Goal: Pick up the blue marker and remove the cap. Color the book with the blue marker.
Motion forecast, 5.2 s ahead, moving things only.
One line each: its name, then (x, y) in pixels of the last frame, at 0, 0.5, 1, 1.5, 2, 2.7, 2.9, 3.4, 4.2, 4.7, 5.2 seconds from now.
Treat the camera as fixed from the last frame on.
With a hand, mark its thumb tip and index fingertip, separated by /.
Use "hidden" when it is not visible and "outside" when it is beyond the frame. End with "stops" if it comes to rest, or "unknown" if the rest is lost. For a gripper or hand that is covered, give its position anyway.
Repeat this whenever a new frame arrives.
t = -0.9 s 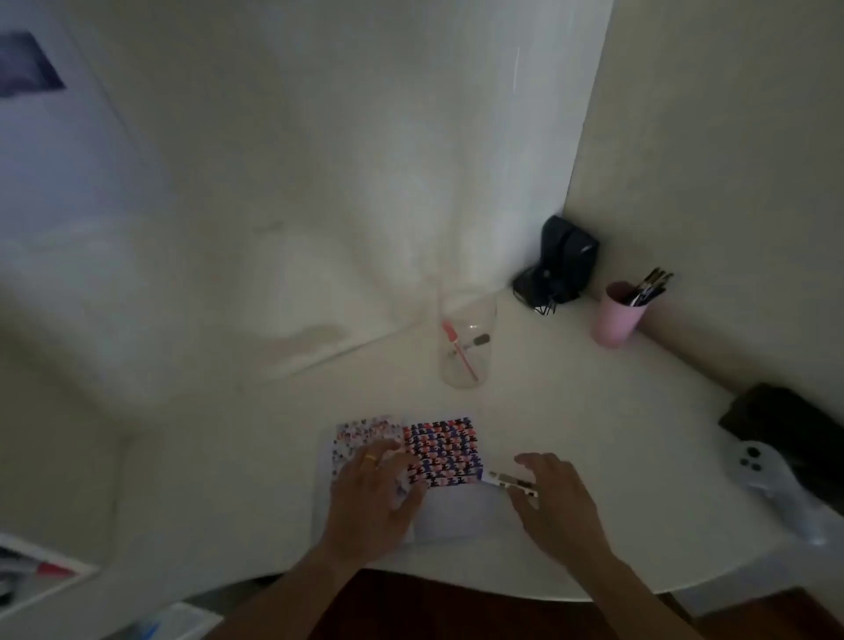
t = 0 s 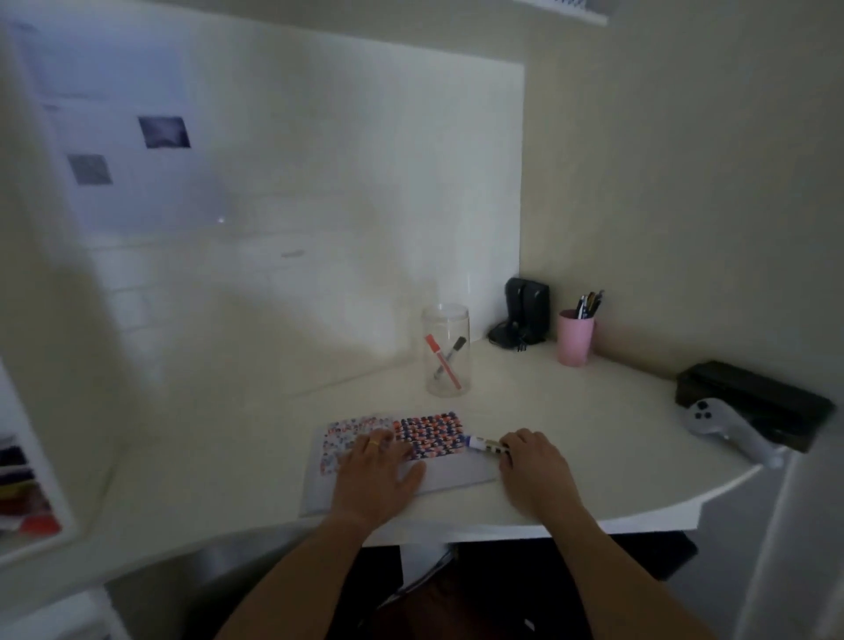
blue marker with white barrel: (492, 447) (490, 440) (463, 384) (466, 385) (471, 381) (493, 410) (494, 416) (491, 419) (494, 418) (489, 423) (503, 396)
blue marker cap: (463, 439) (461, 434) (449, 413) (436, 404) (448, 397) (429, 421) (431, 426) stops
left hand: (418, 466)/(405, 458) (420, 464)/(412, 448) (424, 395)/(437, 401) (446, 405)/(444, 400) (447, 392)/(441, 411) (433, 417)/(439, 419) (436, 427)/(441, 421) stops
right hand: (506, 452)/(506, 449) (503, 445)/(498, 439) (456, 389)/(455, 395) (452, 390)/(449, 396) (456, 382)/(452, 393) (474, 419)/(476, 422) (474, 428)/(472, 428) (470, 432)/(470, 433) (474, 431)/(473, 432) (470, 435)/(469, 436) (486, 400)/(483, 404)

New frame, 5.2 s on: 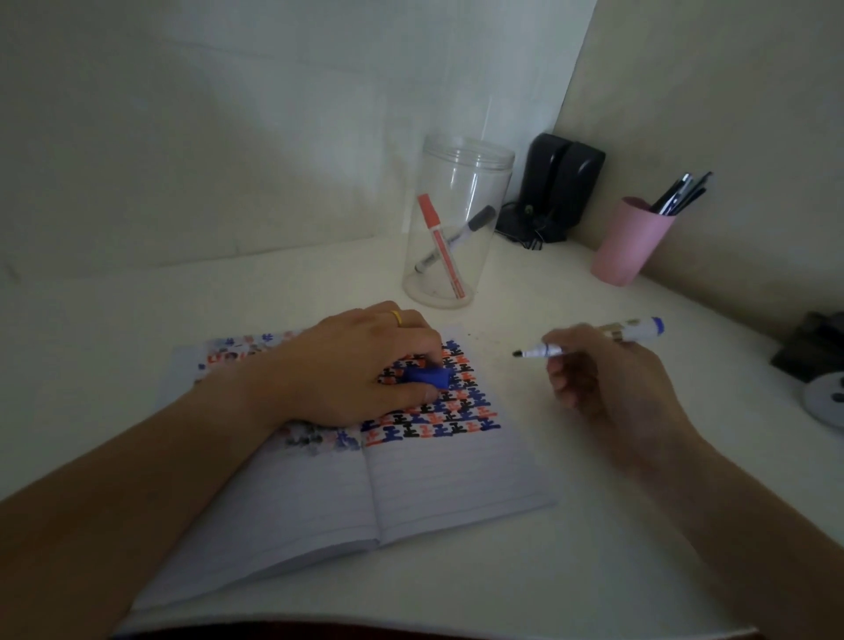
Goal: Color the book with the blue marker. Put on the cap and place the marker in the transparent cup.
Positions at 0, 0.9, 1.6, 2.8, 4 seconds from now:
blue marker with white barrel: (591, 339) (532, 291) (485, 306) (461, 345) hidden
blue marker cap: (427, 377) (398, 287) (414, 295) (473, 290) hidden
left hand: (439, 389)/(445, 365) (396, 295)/(409, 264) (404, 305)/(415, 281) (415, 281)/(422, 245) (376, 274)/(378, 255)
right hand: (548, 338)/(540, 345) (529, 282)/(506, 274) (484, 307)/(470, 298) (463, 333)/(480, 254) (469, 139)/(477, 134)

